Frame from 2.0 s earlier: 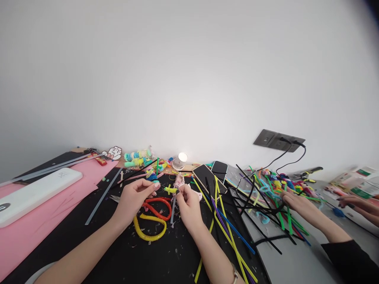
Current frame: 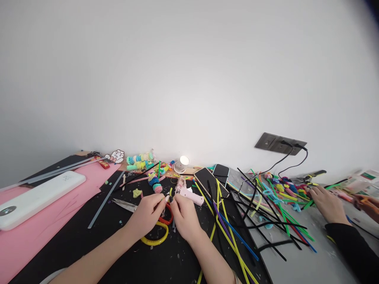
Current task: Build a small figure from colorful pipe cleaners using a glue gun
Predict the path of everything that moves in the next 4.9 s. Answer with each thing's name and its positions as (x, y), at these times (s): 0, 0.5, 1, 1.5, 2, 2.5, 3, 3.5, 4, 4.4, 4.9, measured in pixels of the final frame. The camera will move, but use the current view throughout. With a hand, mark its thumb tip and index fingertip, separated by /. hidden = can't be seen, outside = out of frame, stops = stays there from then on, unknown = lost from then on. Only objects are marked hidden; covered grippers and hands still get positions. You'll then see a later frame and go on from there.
small yellow pipe cleaner piece: (168, 200) (172, 194) (173, 195) (173, 195) (172, 196) (171, 197) (171, 196) (171, 198) (170, 198) (170, 198) (165, 203)
left hand: (167, 198)/(158, 211) (163, 192)/(165, 204) (163, 191)/(161, 195) (156, 184)/(158, 190) (149, 179)/(147, 191) (157, 183)/(154, 189) (156, 180)/(154, 194) (160, 183)/(156, 197) (159, 187)/(156, 198) (160, 194)/(156, 199) (159, 199)/(155, 200)
right hand: (173, 201)/(176, 211) (180, 196)/(182, 208) (181, 195)/(184, 208) (181, 195)/(185, 208) (180, 196)/(185, 207) (180, 197)/(184, 208) (180, 197)/(184, 208) (179, 198)/(182, 209) (179, 198)/(183, 210) (179, 198)/(182, 210) (174, 202)/(172, 212)

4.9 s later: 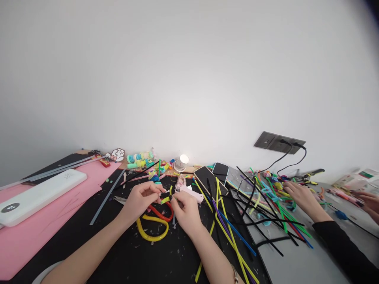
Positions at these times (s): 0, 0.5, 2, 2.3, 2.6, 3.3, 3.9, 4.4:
small yellow pipe cleaner piece: (165, 200) (154, 223) stops
pink glue gun: (187, 189) (187, 189) (194, 180) (188, 187) (179, 189) stops
left hand: (159, 195)/(155, 197) (155, 181)/(158, 182) (160, 182)/(156, 182) (160, 182)/(156, 174) (162, 185)/(156, 175) (163, 186)/(158, 178) stops
right hand: (174, 199)/(171, 208) (169, 201)/(167, 212) (191, 186)/(191, 178) (183, 192)/(180, 186) (177, 196)/(174, 194) (178, 195)/(173, 190) (178, 194)/(175, 186) (179, 193)/(175, 185)

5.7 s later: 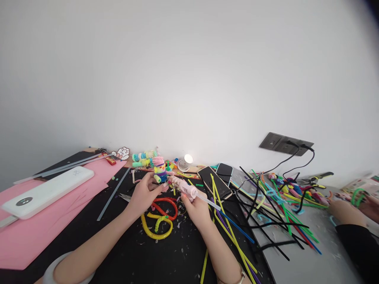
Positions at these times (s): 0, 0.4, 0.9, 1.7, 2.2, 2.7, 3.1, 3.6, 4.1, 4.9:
multicolored pipe cleaner doll: (160, 172) (148, 167) (149, 168) (166, 174) (173, 183) (176, 187) stops
small yellow pipe cleaner piece: (159, 222) (159, 222) (160, 221) (186, 183) (181, 187) (179, 187) (177, 188) stops
left hand: (166, 182)/(161, 177) (157, 174)/(151, 171) (158, 174)/(152, 170) (169, 185)/(167, 179) (175, 195)/(174, 190) (175, 199)/(177, 194) (175, 199)/(176, 195) (175, 198)/(174, 194) stops
right hand: (183, 194)/(180, 190) (192, 191)/(192, 183) (163, 222)/(163, 216) (189, 188)/(188, 184) (188, 188)/(187, 188) (184, 190)/(184, 191) (186, 191)/(185, 188) (184, 191)/(180, 191) stops

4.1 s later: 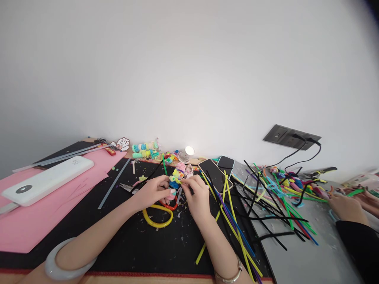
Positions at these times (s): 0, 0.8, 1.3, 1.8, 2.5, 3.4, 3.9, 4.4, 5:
multicolored pipe cleaner doll: (176, 179) (177, 179) (177, 179) (176, 179) hidden (159, 170) hidden hidden (162, 170)
short green pipe cleaner: (165, 165) (165, 165) (165, 165) (165, 165) (165, 165) (162, 166) (161, 167) (169, 171) (186, 170)
right hand: (184, 183)/(180, 183) (184, 184)/(179, 185) (185, 184)/(179, 185) (184, 184)/(178, 184) (187, 184)/(184, 175) (188, 183)/(184, 176) (166, 179)/(162, 174) (181, 179)/(175, 177) (193, 181)/(188, 175)

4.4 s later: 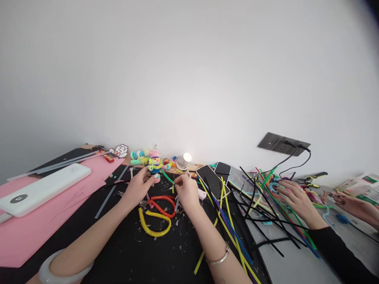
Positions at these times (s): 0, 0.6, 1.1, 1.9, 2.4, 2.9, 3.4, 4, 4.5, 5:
short green pipe cleaner: (168, 178) (184, 177) (184, 176) (173, 180) (176, 178) (175, 182) (171, 199) stops
black pipe cleaner: hidden hidden hidden hidden hidden (142, 168) (151, 170) (165, 174) (166, 190) (167, 187)
right hand: (179, 185)/(173, 183) (191, 187)/(187, 181) (192, 186)/(188, 183) (186, 188)/(182, 187) (187, 187)/(184, 190) (188, 187)/(183, 191) (182, 189)/(178, 189) (169, 203)/(166, 186) (177, 191)/(175, 192) (181, 189)/(178, 188)

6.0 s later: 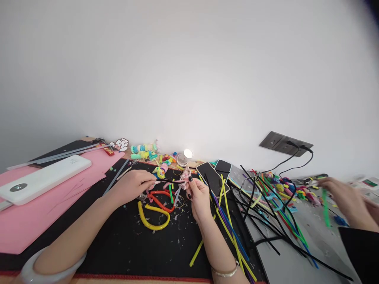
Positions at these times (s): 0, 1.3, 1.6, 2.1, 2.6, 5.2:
black pipe cleaner: (169, 181) (142, 162) (136, 163) stops
left hand: (155, 179)/(155, 187) (154, 168)/(147, 162) (165, 188)/(168, 177) (165, 184)/(166, 179) (170, 187)/(170, 192) (161, 178)/(159, 188)
right hand: (191, 178)/(188, 188) (193, 178)/(188, 185) (190, 179)/(183, 180) (184, 181)/(177, 189) (177, 187)/(176, 200) unknown

